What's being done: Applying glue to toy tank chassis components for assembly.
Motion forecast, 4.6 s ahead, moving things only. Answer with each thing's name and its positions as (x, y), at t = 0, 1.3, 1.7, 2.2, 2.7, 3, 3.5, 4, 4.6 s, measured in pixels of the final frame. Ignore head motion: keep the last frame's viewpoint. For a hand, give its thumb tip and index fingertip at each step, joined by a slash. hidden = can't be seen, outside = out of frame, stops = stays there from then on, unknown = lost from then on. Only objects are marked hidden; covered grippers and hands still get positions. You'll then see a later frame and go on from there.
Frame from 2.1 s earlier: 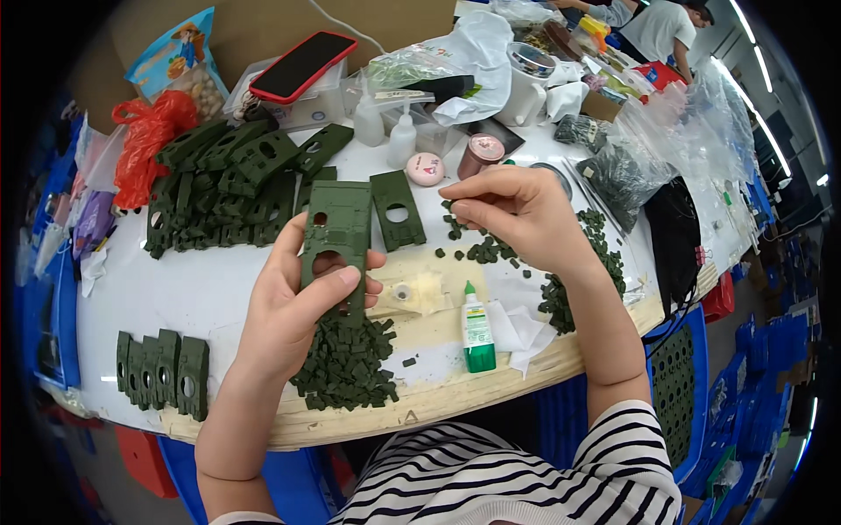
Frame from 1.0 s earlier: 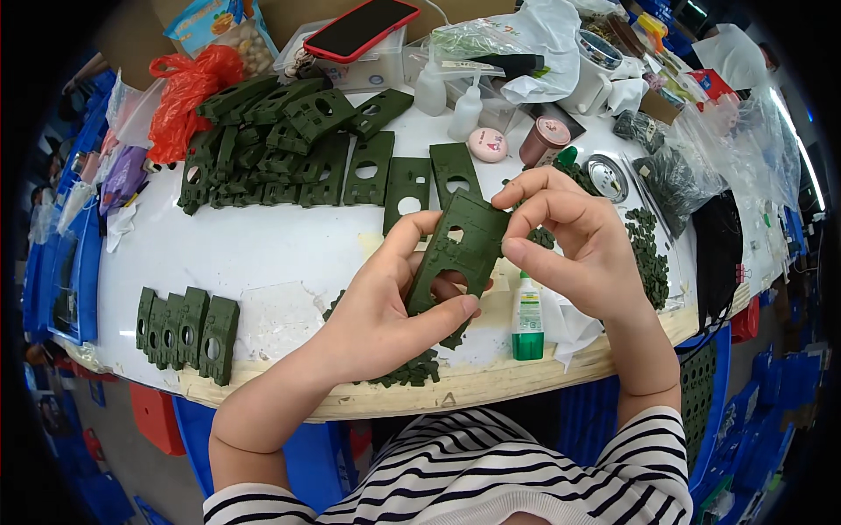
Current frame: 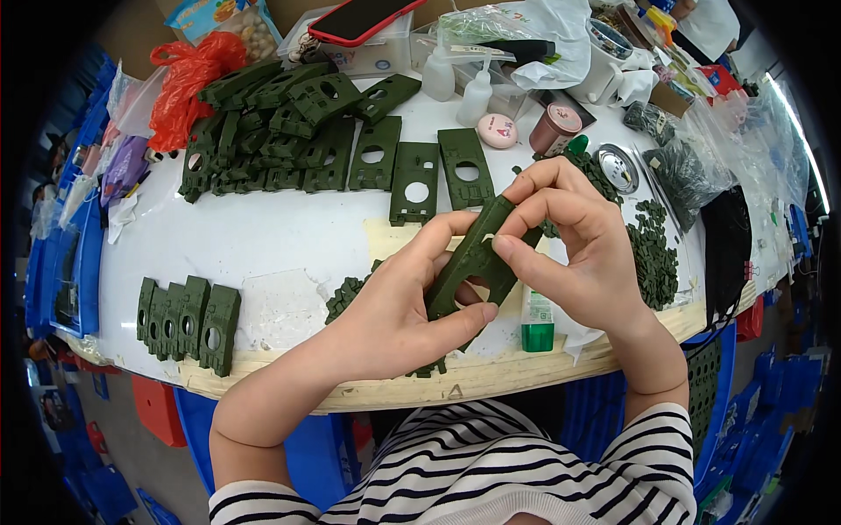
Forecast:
right hand: (506, 249)/(512, 243) (503, 246)/(512, 228) (504, 248)/(515, 233) (504, 249)/(513, 232) (507, 250)/(513, 235) (508, 249)/(514, 234) (508, 251)/(515, 235) (507, 251)/(514, 236) (523, 223)/(527, 200)

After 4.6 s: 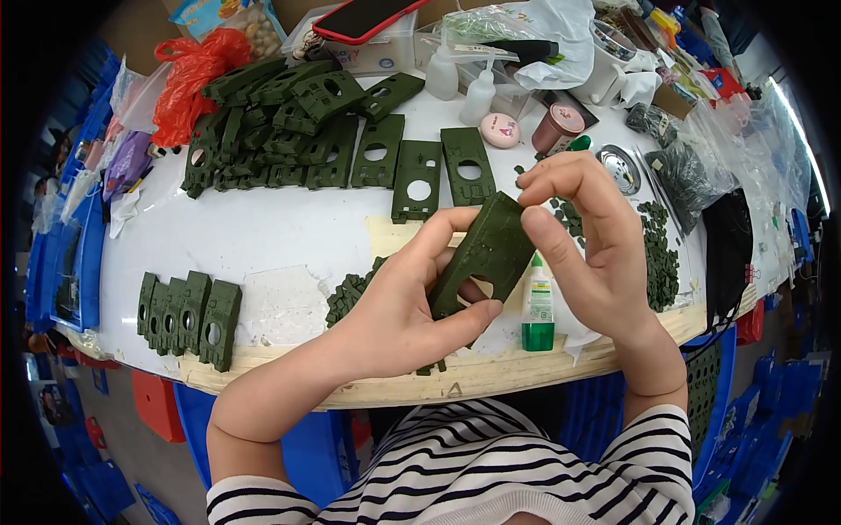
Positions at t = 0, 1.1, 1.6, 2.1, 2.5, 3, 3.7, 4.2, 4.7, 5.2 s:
green toy tank hull: (481, 262) (383, 144) (395, 153) (394, 154) (392, 147) (385, 147) (486, 250) (497, 257) (487, 256) (485, 256)
small green rectangular plastic piece: hidden (456, 333) (456, 347) (457, 348) (455, 340) (439, 349) (518, 184) (505, 204) (472, 233) (469, 233)
left hand: (493, 311)/(490, 226) (356, 151)/(375, 92) (351, 151)/(395, 109) (349, 148)/(402, 123) (326, 150)/(380, 113) (331, 144)/(380, 122) (472, 245)/(488, 185) (486, 264)/(495, 196) (482, 266)/(487, 202) (489, 271)/(475, 196)
right hand: (523, 222)/(527, 199) (483, 330)/(482, 311) (491, 342)/(477, 329) (489, 341)/(475, 328) (478, 343)/(471, 329) (484, 350)/(468, 337) (533, 192)/(525, 185) (517, 211)/(512, 208) (485, 246)/(492, 237) (484, 247)/(491, 237)

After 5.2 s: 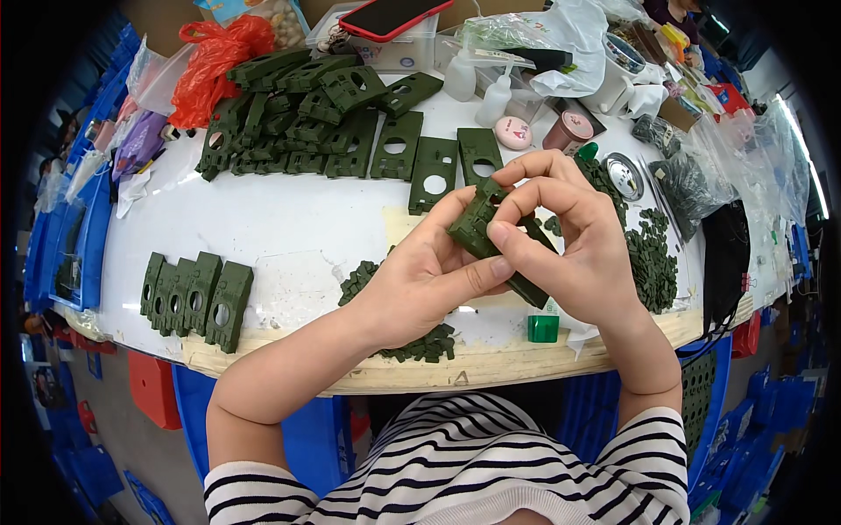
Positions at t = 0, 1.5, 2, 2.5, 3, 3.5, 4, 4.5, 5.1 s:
green toy tank hull: (499, 247) (486, 306) (466, 214) (465, 209) (451, 189) (438, 178) (448, 192) stops
small green plastic piece: hidden hidden hidden (606, 272) (610, 241) (528, 201) (515, 222) (507, 228) (504, 227)
left hand: (504, 260)/(492, 191) (464, 204)/(537, 275) (496, 238)/(488, 162) (489, 226)/(495, 171) (470, 202)/(473, 142) (457, 202)/(456, 140) (465, 216)/(466, 152) stops
right hand: (502, 237)/(508, 228) (546, 308)/(521, 218) (558, 252)/(576, 186) (612, 279)/(621, 271) (620, 245)/(613, 233) (540, 207)/(533, 201) (525, 230)/(521, 224) (519, 237)/(519, 232) (516, 235)/(524, 228)

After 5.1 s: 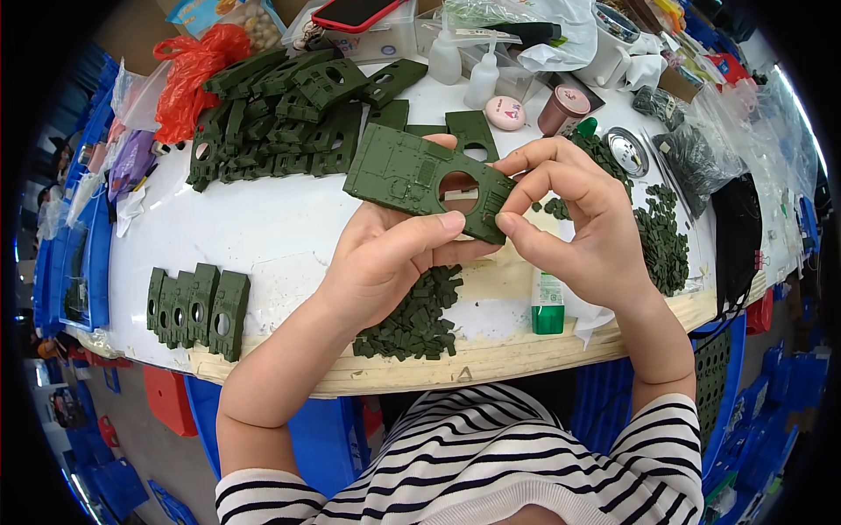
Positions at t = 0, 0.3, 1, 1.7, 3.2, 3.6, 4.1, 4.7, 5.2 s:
green toy tank hull: (431, 181) (430, 181) (421, 176) (417, 176) (367, 273) (269, 318) (256, 314) (259, 303) (244, 395)
pair of green toy tank hulls: (217, 311) (217, 311) (217, 311) (217, 311) (217, 311) (217, 311) (217, 311) (222, 287) (194, 381)
left hand: (452, 213)/(448, 139) (453, 213)/(448, 140) (445, 209)/(438, 126) (443, 210)/(435, 126) (367, 322)/(328, 256) (283, 342)/(251, 319) (267, 328)/(233, 322) (244, 315)/(220, 322) (228, 412)/(210, 420)
right hand: (509, 224)/(517, 215) (512, 225)/(521, 214) (511, 236)/(513, 211) (511, 232)/(506, 210) (509, 230)/(498, 189) (504, 234)/(499, 222) (499, 241)/(498, 233) (496, 247)/(497, 241) (502, 234)/(501, 229)

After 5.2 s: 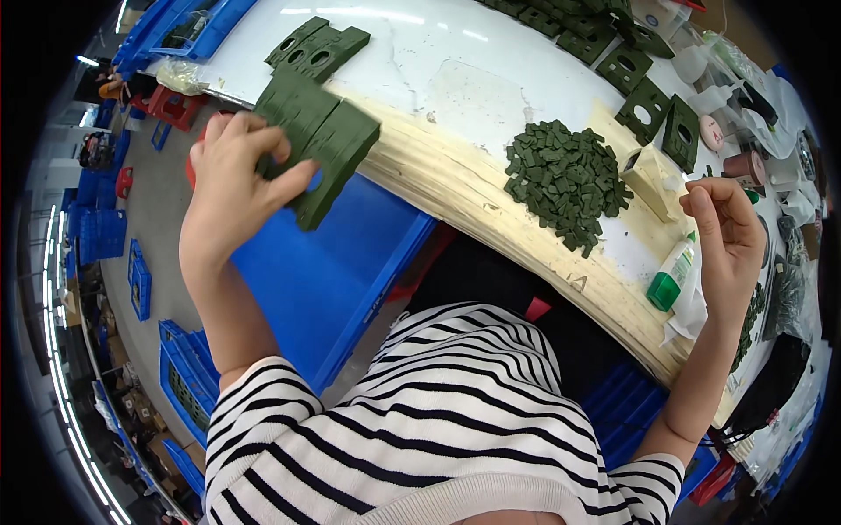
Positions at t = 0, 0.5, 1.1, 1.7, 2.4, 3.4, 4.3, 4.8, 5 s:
green toy tank hull: (331, 163) (388, 199) hidden hidden hidden hidden hidden hidden hidden
pair of green toy tank hulls: (289, 115) (354, 174) hidden hidden hidden hidden hidden hidden hidden
bunch of three green toy tank hulls: (317, 47) (317, 47) (317, 47) (317, 47) (317, 47) (306, 63) hidden hidden hidden
left hand: (300, 168)/(271, 165) (379, 212)/(356, 207) (414, 185)/(401, 149) (399, 198)/(384, 163) (338, 174)/(326, 172) (296, 77)/(279, 77) (329, 153)/(317, 121) (321, 156)/(307, 136) (270, 124)/(261, 108)
right hand: (695, 192)/(691, 191) (702, 185)/(695, 176) (689, 193)/(685, 193) (684, 194)/(682, 196) (685, 193)/(681, 192) (684, 193)/(682, 195) (671, 206)/(672, 206) (747, 176)/(739, 170) (757, 183)/(749, 177)

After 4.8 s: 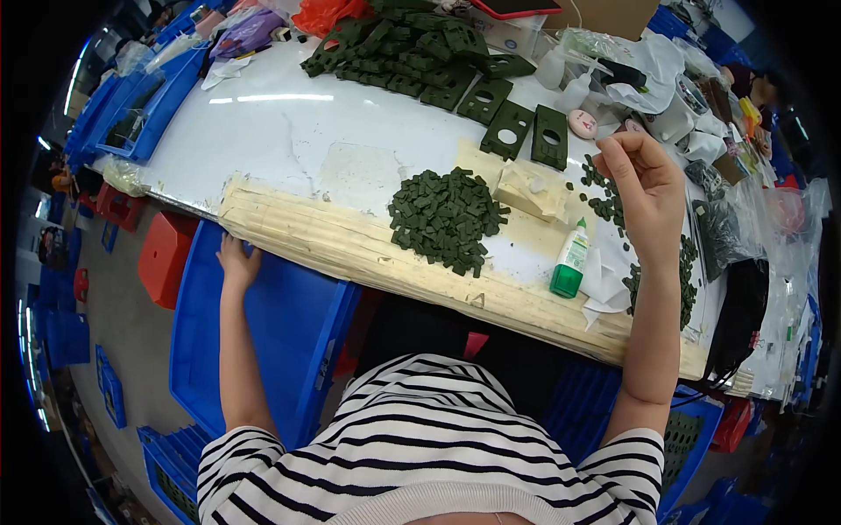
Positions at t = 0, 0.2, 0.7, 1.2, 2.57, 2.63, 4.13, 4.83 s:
green toy tank hull: (463, 39) (463, 39) (461, 36) (546, 78) (548, 152) (547, 152) hidden (547, 149)
white and green glue bottle: (570, 261) (570, 261) (567, 263) (702, 188) (647, 152) stops
left hand: (258, 244)/(244, 227) (209, 220)/(201, 206) (466, 59)/(473, 23) (527, 104)/(540, 52) (523, 194)/(541, 124) (523, 195)/(541, 124) unknown
right hand: (606, 146)/(600, 146) (616, 147)/(612, 146) (578, 284)/(565, 268) (688, 172)/(709, 168) (649, 154)/(629, 132) (648, 156)/(628, 134) stops

